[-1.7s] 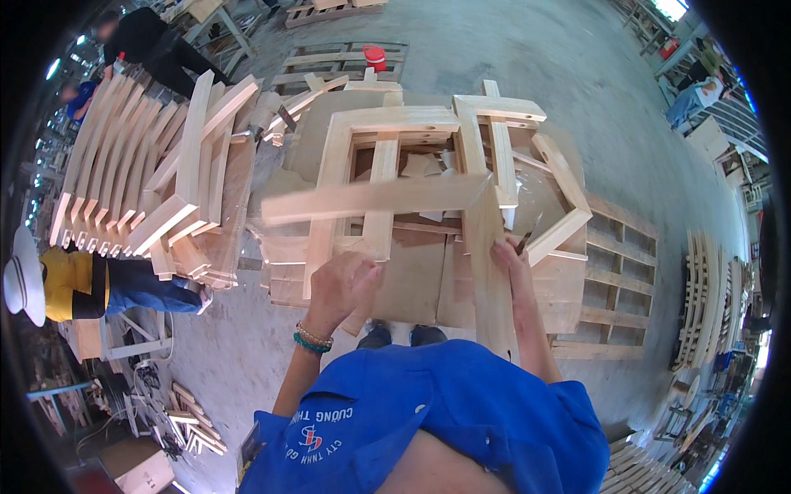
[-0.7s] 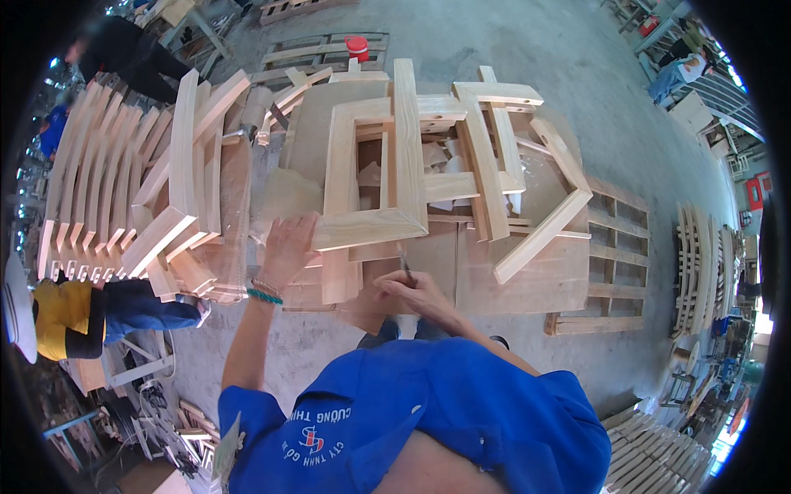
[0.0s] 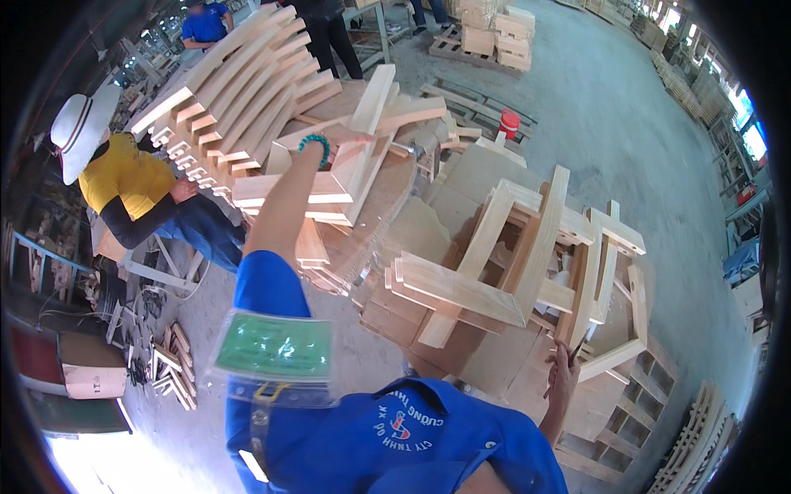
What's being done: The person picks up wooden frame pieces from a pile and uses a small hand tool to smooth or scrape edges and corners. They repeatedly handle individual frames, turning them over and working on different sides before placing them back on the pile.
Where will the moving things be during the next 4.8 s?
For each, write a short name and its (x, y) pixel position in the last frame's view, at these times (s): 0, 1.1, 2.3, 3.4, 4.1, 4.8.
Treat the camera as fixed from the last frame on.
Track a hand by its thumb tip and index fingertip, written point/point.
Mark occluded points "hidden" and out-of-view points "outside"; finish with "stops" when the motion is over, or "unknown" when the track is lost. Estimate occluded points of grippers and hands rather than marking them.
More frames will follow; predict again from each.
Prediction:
small metal scraping tool: (576, 351) (535, 281) (599, 204) (510, 324) (272, 348) (286, 326)
L-shaped wooden frame piece: (360, 138) (192, 51) (470, 33) (271, 300) (216, 380) (222, 369)
left hand: (375, 142)/(357, 138) (131, 5)/(187, 7) outside (194, 294)/(212, 264) (206, 373)/(207, 350) (213, 357)/(221, 342)
right hand: (564, 345)/(558, 341) (554, 302)/(542, 292) (637, 262)/(634, 244) (570, 346)/(562, 346) (335, 351)/(299, 350) (340, 333)/(307, 327)

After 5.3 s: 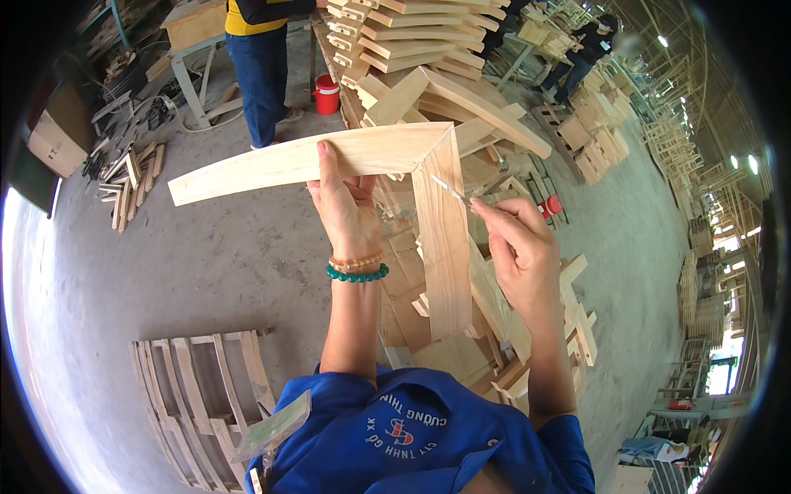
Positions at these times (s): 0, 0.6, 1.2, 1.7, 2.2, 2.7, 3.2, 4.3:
small metal scraping tool: (452, 191) (459, 191) (475, 195) (546, 272) (479, 277) (519, 321) (553, 276) (555, 436)
L-shaped wooden frame piece: (368, 151) (386, 149) (404, 156) (392, 190) (419, 225) (439, 227) (514, 212) (516, 362)
left hand: (321, 143)/(325, 146) (335, 142)/(342, 139) (363, 143)/(369, 141) (299, 145)/(346, 146) (327, 165)/(380, 164) (349, 148)/(413, 153) (503, 171)/(490, 166) (495, 369)/(510, 375)
right hand: (494, 230)/(481, 205) (491, 230)/(484, 201) (507, 235)/(501, 207) (566, 302)/(562, 279) (511, 307)/(510, 289) (538, 343)/(540, 329) (541, 317)/(555, 299) (552, 443)/(555, 438)

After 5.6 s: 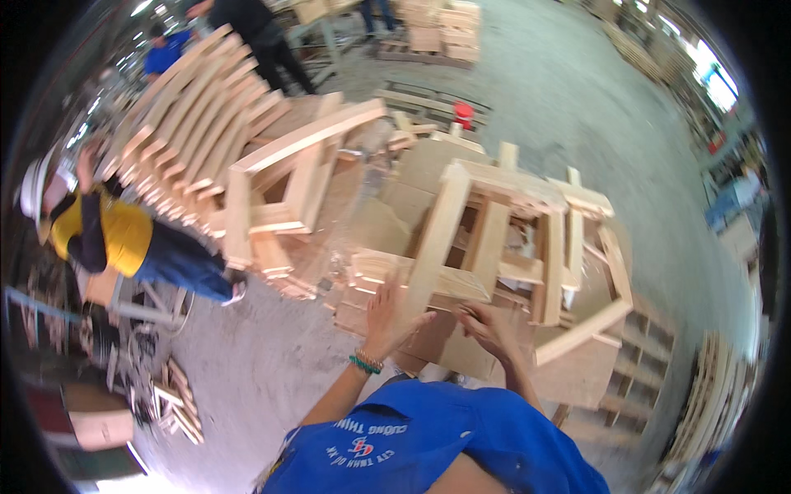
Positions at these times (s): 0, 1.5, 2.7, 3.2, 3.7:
small metal scraping tool: (461, 310) (546, 282) (472, 395) (589, 229) (539, 205)
L-shaped wooden frame piece: (436, 235) (449, 210) stops
L-shaped wooden frame piece: (297, 138) (193, 168) (332, 249) (387, 186) (401, 209)
left hand: (430, 315)/(395, 272) (191, 158)/(211, 151) (236, 208)/(262, 166) (327, 218)/(347, 195) (353, 228)/(366, 212)
right hand: (459, 312)/(458, 316) (551, 297)/(543, 288) (519, 380)/(504, 386) (606, 268)/(611, 246) (566, 249)/(560, 231)

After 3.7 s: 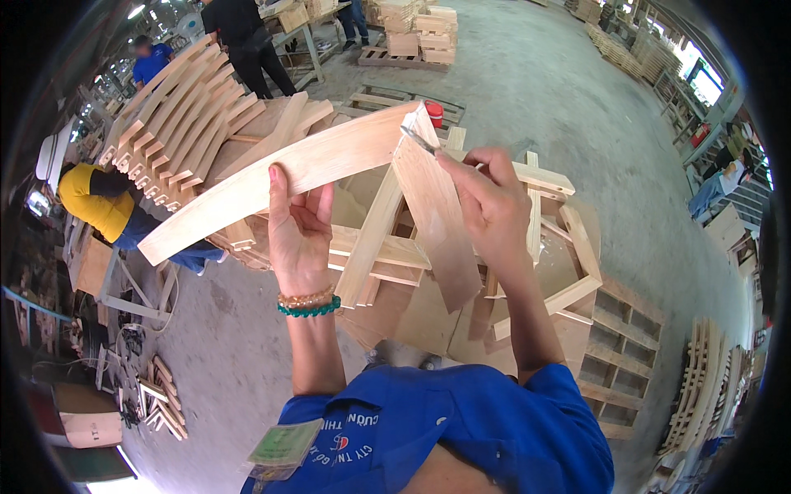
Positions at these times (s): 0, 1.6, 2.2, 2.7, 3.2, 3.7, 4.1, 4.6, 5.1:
small metal scraping tool: (423, 142) (569, 277) (560, 310) (490, 283) (498, 273) (492, 307) (471, 277) (365, 151) (361, 162)
L-shaped wooden frame piece: (315, 161) (421, 160) (428, 192) stops
L-shaped wooden frame piece: (284, 126) (284, 126) (284, 126) (284, 126) (237, 144) (241, 135) (229, 96) (253, 78) (254, 91)
left hand: (272, 169)/(287, 163) (460, 130)/(431, 97) (453, 189)/(430, 172) (337, 213)/(333, 208) (288, 159)/(274, 156) (287, 149)/(281, 154) (234, 78)/(238, 85) (199, 62)/(212, 58) (177, 79)/(197, 72)
right hand: (462, 183)/(444, 160) (556, 284)/(545, 278) (544, 320)/(536, 316) (479, 283)/(472, 282) (484, 280)/(479, 279) (481, 308)/(478, 308) (477, 280)/(472, 276) (421, 193)/(395, 161) (431, 203)/(397, 176)

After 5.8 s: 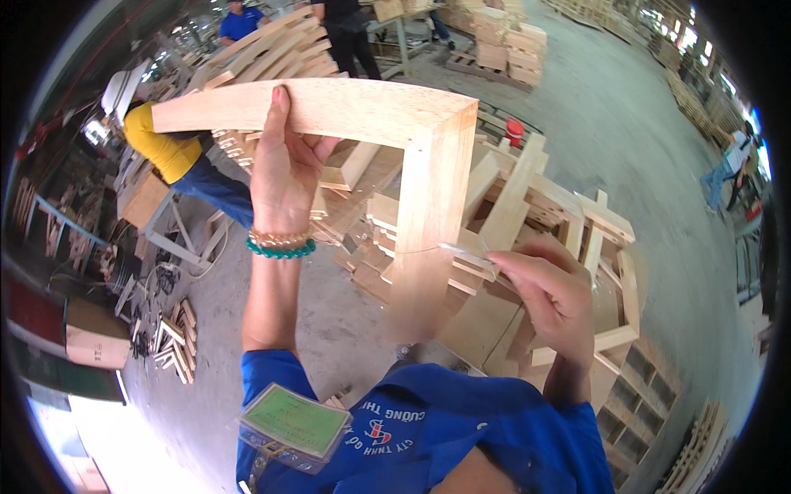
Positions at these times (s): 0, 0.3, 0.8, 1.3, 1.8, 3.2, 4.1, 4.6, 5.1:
small metal scraping tool: (467, 253) (535, 246) (545, 251) (546, 255) (649, 352) (639, 287) (567, 354) (561, 351) (550, 329)
L-shaped wooden frame piece: (340, 109) (241, 161) (198, 220) (235, 183) (566, 228) (616, 281) (598, 238) stops
left hand: (274, 93)/(297, 86) (198, 192)/(211, 171) (183, 258)/(186, 240) (205, 215)/(219, 194) (538, 266)/(558, 217) (554, 330)/(570, 304) (537, 276)/(543, 258) (361, 161)/(352, 144) (347, 140)/(340, 122)
right hand: (516, 271)/(498, 254) (555, 272)/(548, 254) (559, 269)/(555, 257) (567, 292)/(562, 281) (637, 351)/(636, 342) (632, 283)/(627, 283) (557, 356)/(552, 353) (558, 356)/(554, 354) (523, 378)/(517, 380)

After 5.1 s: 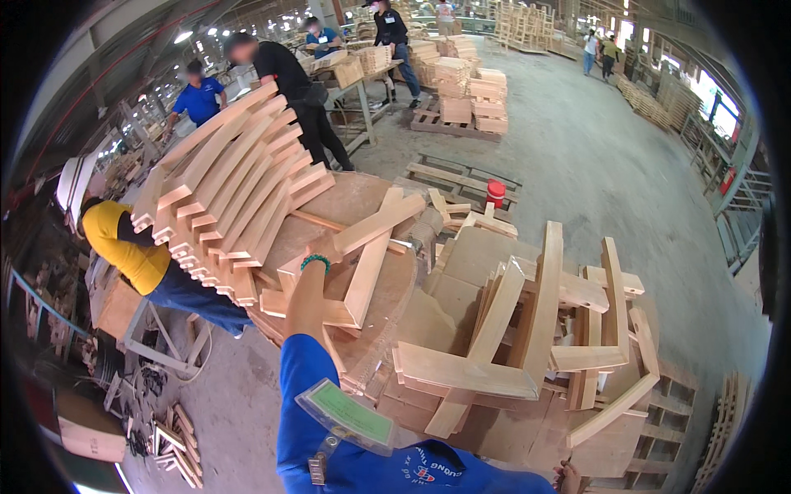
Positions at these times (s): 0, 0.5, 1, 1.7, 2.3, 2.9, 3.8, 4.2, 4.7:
small metal scraping tool: (596, 426) (591, 425) (579, 423) (607, 462) (663, 365) (650, 356) (611, 426) (641, 410) (693, 412)
L-shaped wooden frame piece: (346, 240) (237, 241) (405, 363) (484, 356) (508, 309) (518, 333) (501, 380) (492, 432) (515, 391)
left hand: (340, 254)/(328, 230) (240, 216)/(245, 210) (336, 366)/(373, 291) (377, 404)/(434, 309) (460, 378)/(488, 332) (475, 394)/(497, 344) (441, 492)/(443, 416) (522, 450)/(494, 375) (513, 396)/(540, 382)
right hand: (567, 461)/(561, 462) (607, 417)/(603, 412) (612, 425)/(610, 423) (635, 451)/(634, 452) (672, 386)/(678, 373) (656, 382)/(661, 373) (622, 429)/(620, 430) (644, 420)/(642, 411) (678, 419)/(675, 413)

